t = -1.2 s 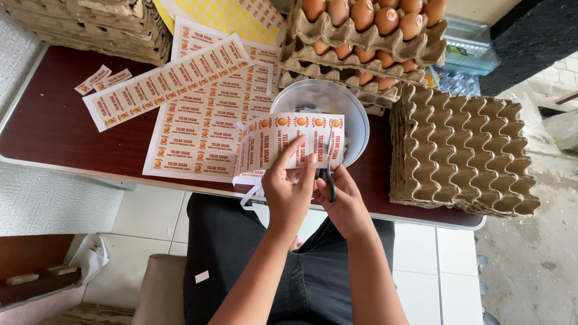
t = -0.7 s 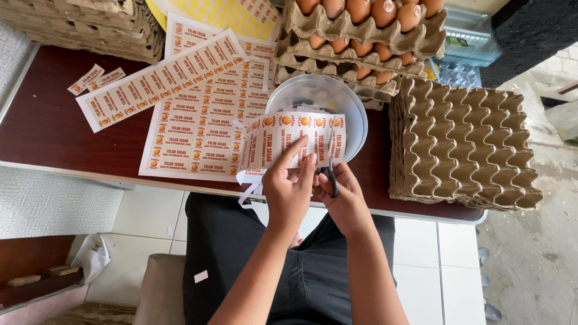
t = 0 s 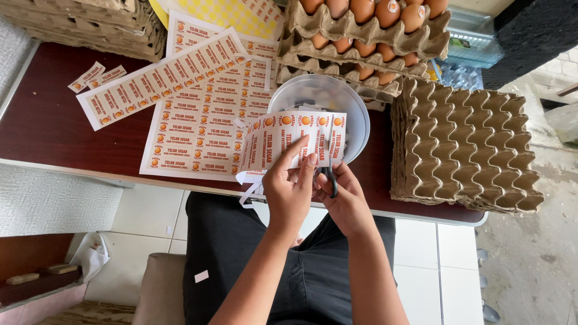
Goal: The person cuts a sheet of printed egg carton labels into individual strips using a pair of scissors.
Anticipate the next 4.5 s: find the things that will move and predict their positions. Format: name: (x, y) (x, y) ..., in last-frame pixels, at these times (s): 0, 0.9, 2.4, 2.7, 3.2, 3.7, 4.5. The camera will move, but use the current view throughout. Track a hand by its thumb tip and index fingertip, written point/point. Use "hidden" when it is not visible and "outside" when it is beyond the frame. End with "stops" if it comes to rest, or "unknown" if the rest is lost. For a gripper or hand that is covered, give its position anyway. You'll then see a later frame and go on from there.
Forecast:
left hand: (313, 156)/(306, 134) (316, 156)/(308, 135) (316, 156)/(308, 136) (315, 157)/(307, 136) (314, 156)/(308, 136) (321, 157)/(314, 137) (322, 159)/(317, 138)
right hand: (321, 177)/(322, 171) (322, 176)/(322, 169) (319, 177)/(323, 172) (320, 178)/(325, 171) (319, 176)/(322, 162) (324, 174)/(328, 157) (322, 173)/(321, 169)

